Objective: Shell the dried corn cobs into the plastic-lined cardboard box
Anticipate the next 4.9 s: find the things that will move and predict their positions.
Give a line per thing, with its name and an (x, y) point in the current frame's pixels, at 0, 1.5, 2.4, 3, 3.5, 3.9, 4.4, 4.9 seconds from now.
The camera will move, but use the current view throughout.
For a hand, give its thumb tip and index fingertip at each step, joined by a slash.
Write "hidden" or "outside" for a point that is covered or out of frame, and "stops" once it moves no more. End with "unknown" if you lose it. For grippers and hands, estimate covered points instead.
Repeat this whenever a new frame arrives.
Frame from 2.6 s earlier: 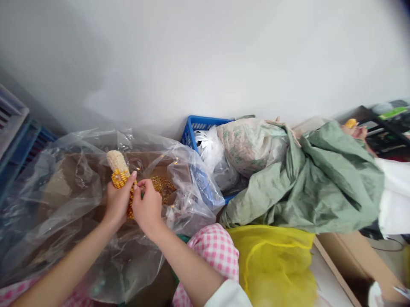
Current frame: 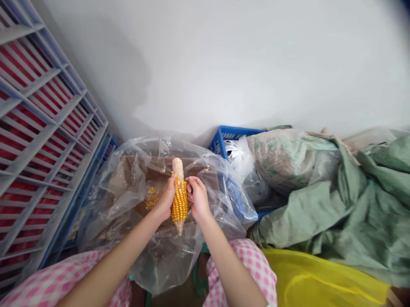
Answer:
partly shelled yellow corn cob: (179, 196) (181, 199) (179, 199) (181, 199) (179, 199) (181, 198) (177, 186) (178, 189)
left hand: (179, 177)/(182, 181) (182, 182)/(184, 185) (187, 185)/(184, 185) (181, 183)/(183, 187) (186, 184)/(183, 183) (182, 180)/(185, 183) (167, 172)/(179, 176) (175, 172)/(181, 177)
right hand: (190, 180)/(188, 181) (192, 179)/(191, 180) (191, 181)/(190, 181) (194, 182)/(192, 182) (193, 181)/(191, 181) (194, 181)/(193, 181) (192, 183)/(188, 185) (197, 191)/(193, 196)

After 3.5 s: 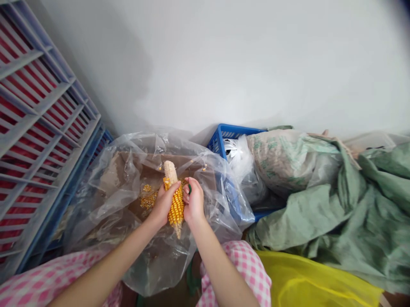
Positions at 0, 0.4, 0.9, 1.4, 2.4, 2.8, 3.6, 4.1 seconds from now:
partly shelled yellow corn cob: (174, 199) (176, 198) (172, 186) (173, 189) (168, 192) (169, 191) (165, 190) (170, 193)
small green-handled pick tool: (189, 188) (191, 189) hidden hidden (180, 187) (185, 190) hidden hidden
left hand: (182, 183)/(179, 182) (178, 179)/(181, 183) (162, 170)/(175, 174) (170, 171)/(177, 175) (158, 173)/(169, 179) (181, 179)/(172, 174) (164, 169)/(172, 175) (174, 175)/(178, 179)
right hand: (189, 181)/(187, 180) (190, 181)/(189, 181) (188, 183)/(184, 185) (193, 192)/(189, 197) (180, 190)/(179, 195) (182, 187)/(180, 191) (187, 181)/(185, 188) (185, 181)/(182, 187)

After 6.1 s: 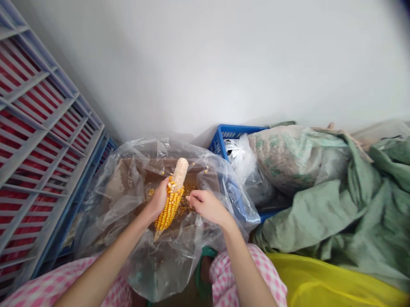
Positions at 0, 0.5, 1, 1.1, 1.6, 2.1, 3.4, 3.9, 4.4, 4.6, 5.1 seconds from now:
partly shelled yellow corn cob: (172, 199) (170, 197) (171, 202) (171, 200) (168, 194) (171, 193) (173, 202) (170, 198) (174, 190) (180, 187) (188, 185)
left hand: (173, 179)/(179, 183) (167, 180)/(173, 183) (168, 186)/(174, 188) (167, 184)/(173, 186) (156, 175)/(177, 178) (160, 175)/(180, 179) (162, 185)/(177, 187) (169, 177)/(176, 182) (161, 175)/(172, 176) (174, 174)/(176, 174) (178, 175)/(183, 177)
right hand: (189, 197)/(193, 208) (183, 193)/(184, 205) (180, 189)/(182, 200) (181, 187)/(181, 199) (187, 187)/(186, 195) (191, 192)/(191, 201) (189, 186)/(189, 198) (179, 191)/(181, 194) (168, 202)/(170, 195) (175, 199)/(176, 193) (185, 198)/(185, 191)

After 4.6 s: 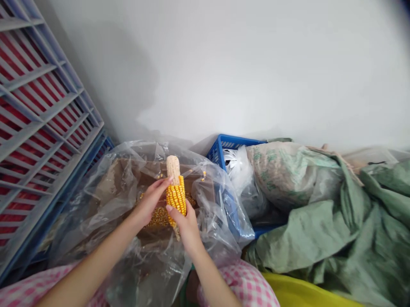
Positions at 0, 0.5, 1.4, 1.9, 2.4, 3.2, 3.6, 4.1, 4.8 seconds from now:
partly shelled yellow corn cob: (176, 195) (184, 194) (176, 197) (185, 194) (179, 194) (177, 195) (179, 190) (170, 195) (174, 194)
left hand: (171, 181)/(172, 181) (175, 182)/(179, 185) (162, 174)/(172, 178) (173, 181)/(183, 178) (176, 182)/(178, 178) (166, 177)/(169, 182) (166, 175)/(173, 177) (169, 180)/(171, 187) (166, 183)/(171, 190)
right hand: (169, 208)/(171, 201) (180, 208)/(180, 200) (183, 210)/(175, 213) (196, 203)/(177, 209) (187, 203)/(174, 212) (185, 204)/(173, 210) (174, 208)/(178, 202) (162, 219)/(173, 199) (165, 219)/(176, 202)

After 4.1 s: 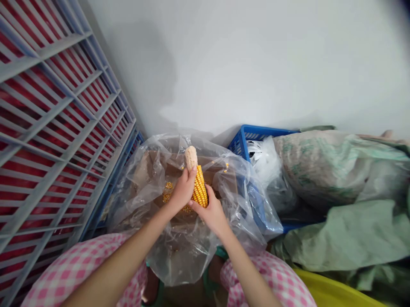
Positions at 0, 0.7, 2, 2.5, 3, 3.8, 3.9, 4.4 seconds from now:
partly shelled yellow corn cob: (197, 182) (200, 182) (206, 179) (198, 183) (197, 186) (201, 181) (201, 183) (199, 184)
left hand: (195, 168)/(197, 175) (193, 171)/(197, 178) (196, 170)/(202, 173) (191, 171)/(195, 179) (191, 174)/(193, 182) (195, 170)/(199, 179) (197, 172)/(199, 180) (191, 177)/(194, 183)
right hand: (191, 203)/(199, 187) (193, 203)/(201, 189) (202, 194)/(204, 187) (193, 203)/(202, 187) (194, 205)/(202, 191) (198, 197)/(204, 187) (197, 197)/(204, 188) (196, 202)/(203, 188)

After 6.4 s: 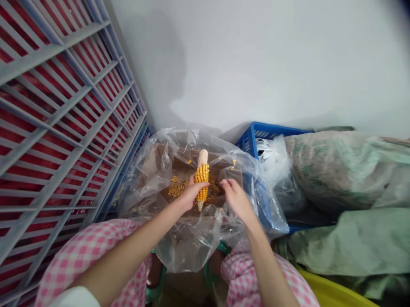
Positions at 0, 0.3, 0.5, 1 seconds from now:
partly shelled yellow corn cob: (202, 178) (209, 177) (212, 178) (215, 179)
left hand: (209, 184)/(204, 177) (216, 186)/(209, 175) (218, 187)/(211, 178) (215, 191)/(211, 179)
right hand: (224, 182)/(220, 184) (231, 183)/(227, 183) (231, 183)/(228, 186) (231, 183)/(232, 197)

